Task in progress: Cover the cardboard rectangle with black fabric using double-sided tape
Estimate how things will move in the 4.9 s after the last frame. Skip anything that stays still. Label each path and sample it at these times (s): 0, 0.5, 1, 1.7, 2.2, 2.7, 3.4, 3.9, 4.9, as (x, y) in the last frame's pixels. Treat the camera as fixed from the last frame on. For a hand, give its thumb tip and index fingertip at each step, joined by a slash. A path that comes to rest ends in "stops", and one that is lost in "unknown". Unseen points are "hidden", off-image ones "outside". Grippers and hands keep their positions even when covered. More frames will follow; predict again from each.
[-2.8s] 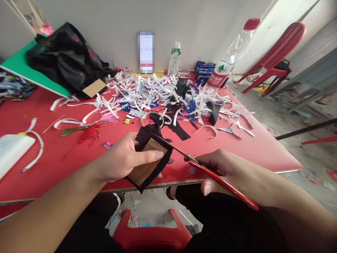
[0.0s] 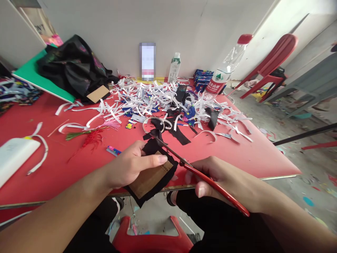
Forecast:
cardboard rectangle with black fabric: (151, 175) (151, 178) (150, 181) (152, 184) (156, 171) (177, 163) (173, 144) (133, 111) (134, 119)
red-handled scissors: (186, 166) (185, 169) (183, 170) (184, 171) (193, 149) (205, 129) (207, 127) (187, 147) (184, 151)
left hand: (171, 157)/(169, 159) (171, 158)/(172, 162) (172, 161)/(175, 162) (175, 165)/(182, 160) (167, 145)/(165, 153) (177, 145)/(179, 150) (177, 154)/(173, 149) (151, 118)/(151, 117) (154, 123)/(154, 116)
right hand: (189, 194)/(187, 193) (182, 198)/(184, 194) (185, 204)/(175, 191) (176, 196)/(175, 193) (184, 163)/(199, 173) (176, 155)/(182, 149) (184, 137)/(189, 137) (179, 162)/(184, 165) (175, 167)/(189, 171)

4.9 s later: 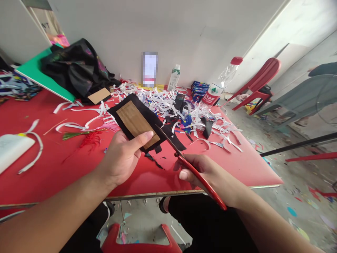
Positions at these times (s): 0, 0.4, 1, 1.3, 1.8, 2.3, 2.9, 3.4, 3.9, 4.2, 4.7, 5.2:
cardboard rectangle with black fabric: (137, 124) (136, 125) (139, 126) (139, 126) (142, 129) (143, 129) (146, 133) (148, 134) (148, 134) (148, 134) (152, 136) (155, 140)
left hand: (156, 129)/(155, 123) (154, 130)/(155, 122) (156, 131)/(157, 122) (157, 131)/(157, 121) (161, 134)/(160, 125) (161, 135)/(162, 126) (166, 139)/(166, 131) (167, 141)/(166, 131) (167, 141)/(165, 130) (167, 140)/(165, 132) (170, 144)/(169, 138) (173, 149)/(172, 141)
right hand: (173, 172)/(185, 177) (168, 171)/(182, 180) (173, 171)/(182, 179) (171, 172)/(183, 181) (177, 173)/(182, 182) (168, 174)/(183, 182) (173, 169)/(180, 182) (172, 171)/(181, 180) (173, 170)/(175, 179) (172, 168)/(180, 182) (168, 169)/(182, 181) (173, 164)/(177, 179)

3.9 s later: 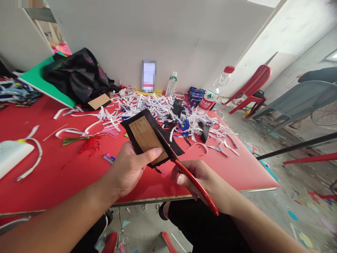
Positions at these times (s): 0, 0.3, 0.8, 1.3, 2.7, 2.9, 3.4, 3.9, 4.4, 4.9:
cardboard rectangle with black fabric: (148, 140) (148, 140) (151, 142) (154, 145) (159, 152) (160, 152) (158, 151) (160, 153) (160, 155) (161, 156)
red-handled scissors: (176, 161) (176, 161) (177, 160) (177, 159) (180, 158) stops
left hand: (166, 147)/(164, 136) (166, 146)/(164, 138) (169, 149)/(168, 143) (171, 154)/(171, 147) (177, 162)/(177, 155) (176, 162)/(176, 153) (175, 160)/(177, 150) (178, 163)/(179, 159) (177, 165)/(178, 153) (177, 168)/(179, 158)
right hand: (172, 175)/(175, 184) (171, 173)/(180, 186) (167, 174)/(182, 185) (172, 169)/(176, 183) (176, 166)/(180, 182) (174, 166)/(178, 181) (177, 169)/(167, 173) (168, 170)/(177, 179) (179, 166)/(184, 180) (177, 166)/(185, 181)

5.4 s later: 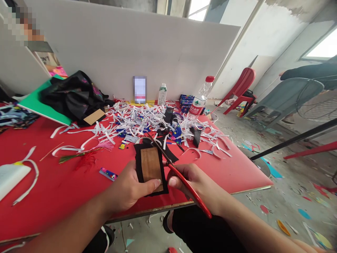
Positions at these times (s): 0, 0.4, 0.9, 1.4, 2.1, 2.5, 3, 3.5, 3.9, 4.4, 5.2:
cardboard rectangle with black fabric: (151, 169) (151, 169) (152, 170) (153, 172) (154, 173) (146, 157) (128, 142) (108, 133) (114, 135) (110, 135) (115, 144)
red-handled scissors: (170, 165) (172, 164) (173, 165) (173, 166) (172, 165) (185, 151) (184, 143) (186, 146) stops
thin, nearly empty tape roll: hidden hidden hidden hidden hidden hidden hidden (145, 143) (145, 140) (143, 143) (138, 147)
left hand: (167, 180)/(170, 167) (164, 182)/(168, 164) (166, 183)/(172, 164) (168, 185)/(172, 164) (169, 184)/(173, 170) (159, 164)/(158, 161) (132, 143)/(130, 146) (112, 135)/(111, 132) (115, 136)/(112, 136) (112, 135)/(110, 133) (121, 150)/(127, 141)
right hand: (164, 178)/(173, 188) (162, 178)/(181, 188) (166, 181)/(165, 183) (164, 180)/(167, 186) (163, 180)/(170, 189) (177, 158)/(191, 166) (189, 149)/(191, 151) (145, 147)/(147, 146) (151, 132)/(148, 137) (143, 149)/(144, 150) (140, 142)/(134, 143)

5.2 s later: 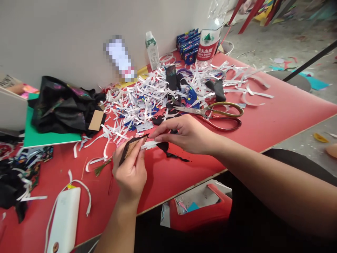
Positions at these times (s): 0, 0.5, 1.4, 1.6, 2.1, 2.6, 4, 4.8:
cardboard rectangle with black fabric: (132, 148) (132, 149) (130, 150) (133, 148) (155, 150) (148, 154) (158, 160) (158, 160)
thin, nearly empty tape roll: (156, 143) (156, 143) (149, 144) (165, 123) hidden hidden hidden hidden
white double-sided tape roll: hidden hidden hidden hidden hidden (106, 97) (141, 124) (169, 110)
left hand: (140, 149)/(142, 140) (142, 149)/(145, 139) (141, 149)/(136, 142) (134, 149)/(133, 140) (155, 150)/(153, 133) (160, 153)/(149, 144) (132, 148)/(133, 135) (122, 111)/(111, 95)
right hand: (156, 137)/(150, 140) (152, 145)/(146, 144) (151, 141)/(143, 127) (163, 121)/(158, 88) (132, 98)/(129, 93) (110, 100)/(109, 95) (135, 106)/(135, 103) (168, 93)/(155, 86)

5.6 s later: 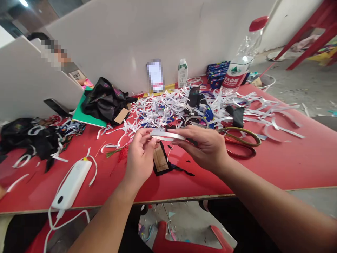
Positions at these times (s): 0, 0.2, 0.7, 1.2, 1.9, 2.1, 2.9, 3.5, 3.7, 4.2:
white double-sided tape roll: (167, 136) (173, 142) (166, 144) (164, 148) (168, 154) (167, 153) (166, 141) (169, 137) (169, 137) (173, 139)
left hand: (156, 137)/(155, 132) (161, 144)/(166, 138) (155, 144)/(165, 134) (155, 146)/(165, 137) (157, 148)/(167, 140) (157, 147)/(167, 139) (157, 144)/(167, 140) (163, 145)/(172, 144) (162, 144)/(170, 141) (161, 136)/(157, 134)
right hand: (172, 140)/(163, 132) (170, 143)/(162, 138) (171, 143)/(167, 141) (171, 148)/(174, 147) (172, 152)/(174, 149) (172, 152)/(178, 151) (170, 143)/(168, 143) (170, 137)/(175, 139) (174, 132)/(179, 137) (204, 108)/(172, 123)

